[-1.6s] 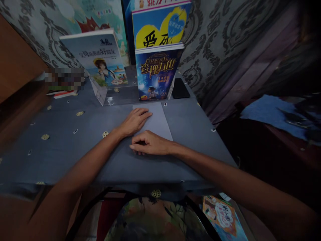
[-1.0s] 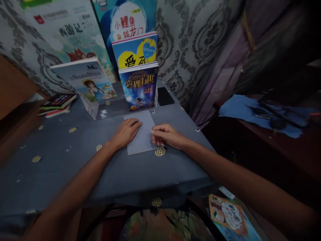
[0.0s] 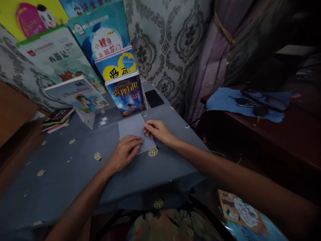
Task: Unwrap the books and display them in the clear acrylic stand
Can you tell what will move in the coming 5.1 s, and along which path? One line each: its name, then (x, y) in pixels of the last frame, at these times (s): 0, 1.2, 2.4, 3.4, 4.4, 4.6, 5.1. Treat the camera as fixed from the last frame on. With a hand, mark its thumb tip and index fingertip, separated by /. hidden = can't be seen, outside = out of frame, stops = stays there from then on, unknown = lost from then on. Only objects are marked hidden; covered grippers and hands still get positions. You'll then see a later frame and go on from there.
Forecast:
plain grey book: (136, 134) (133, 136) (115, 122) (101, 117) (86, 99) (80, 91) (74, 81)
left hand: (138, 145)/(144, 141) (121, 130)/(120, 124) (108, 130)/(106, 122) (98, 128)/(96, 125) (82, 113)/(80, 107) (76, 105)/(73, 98) (72, 96)/(68, 92)
right hand: (143, 125)/(144, 130) (142, 129)/(141, 123) (126, 126)/(126, 128) (113, 120)/(112, 123) (98, 104)/(98, 106) (94, 95)/(93, 98) (92, 87)/(90, 89)

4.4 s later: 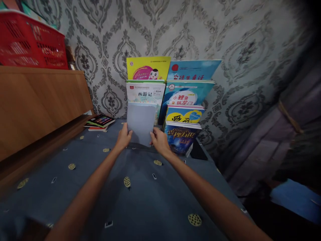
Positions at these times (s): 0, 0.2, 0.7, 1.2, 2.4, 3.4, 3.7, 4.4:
plain grey book: (141, 124) (141, 117) (141, 108) (141, 111) (140, 121) stops
left hand: (131, 131)/(131, 126) (130, 124)/(130, 117) (131, 116)/(131, 112) (131, 118)/(130, 115) (130, 119)/(129, 117) stops
right hand: (150, 133)/(149, 134) (151, 125)/(149, 127) (152, 118)/(149, 119) (152, 120)/(150, 120) (149, 130)/(151, 125) (151, 128)/(150, 123) (152, 127)/(150, 122) (154, 128)/(151, 122)

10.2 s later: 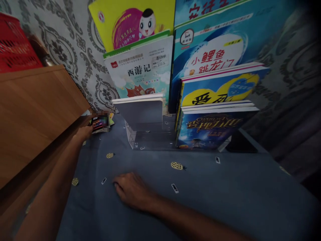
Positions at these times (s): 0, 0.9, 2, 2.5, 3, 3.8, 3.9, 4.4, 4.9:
black book with colourful cover: (100, 121) (95, 127) (93, 140) (95, 143) (96, 150) (99, 165) (100, 165) (107, 179) (131, 199)
right hand: (116, 185)/(114, 188) (116, 185)/(112, 188) (154, 204)/(144, 204) (155, 204)/(144, 202) (154, 204)/(144, 202) (168, 197)/(157, 191) (178, 187)/(168, 181) (194, 175)/(188, 169) (199, 172)/(191, 166)

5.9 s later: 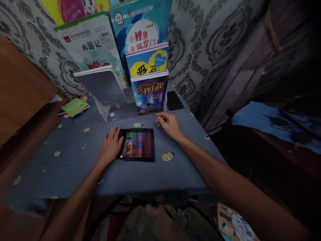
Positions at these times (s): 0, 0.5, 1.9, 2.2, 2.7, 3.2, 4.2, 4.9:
black book with colourful cover: (136, 145) (152, 152) (163, 142) (162, 142) (162, 142) (163, 142) (165, 141) (162, 135)
left hand: (121, 137)/(120, 129) (143, 135)/(146, 129) (151, 131)/(152, 130) (134, 122)/(138, 120) (143, 130)/(148, 126) (144, 131)/(148, 124) (154, 138)/(156, 131) (165, 157)/(172, 147)
right hand: (156, 117)/(154, 117) (154, 121)/(149, 120) (162, 118)/(157, 118) (159, 119)/(155, 119) (149, 131)/(143, 129) (149, 130)/(145, 128) (160, 119)/(156, 117) (165, 115)/(161, 114)

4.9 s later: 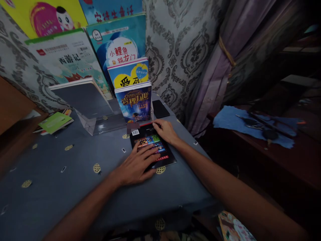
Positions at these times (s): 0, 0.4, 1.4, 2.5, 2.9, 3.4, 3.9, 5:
left hand: (156, 170)/(163, 157) (143, 141)/(145, 135) (137, 134)/(137, 127) (134, 133)/(137, 130) (135, 133)/(137, 130) (138, 131)/(139, 131) (145, 129)/(152, 124) (151, 129)/(156, 125)
right hand: (153, 123)/(149, 123) (149, 128)/(146, 127) (148, 130)/(146, 125) (149, 130)/(146, 125) (152, 127)/(147, 124) (157, 123)/(149, 121) (158, 122)/(150, 118) (157, 121)/(151, 118)

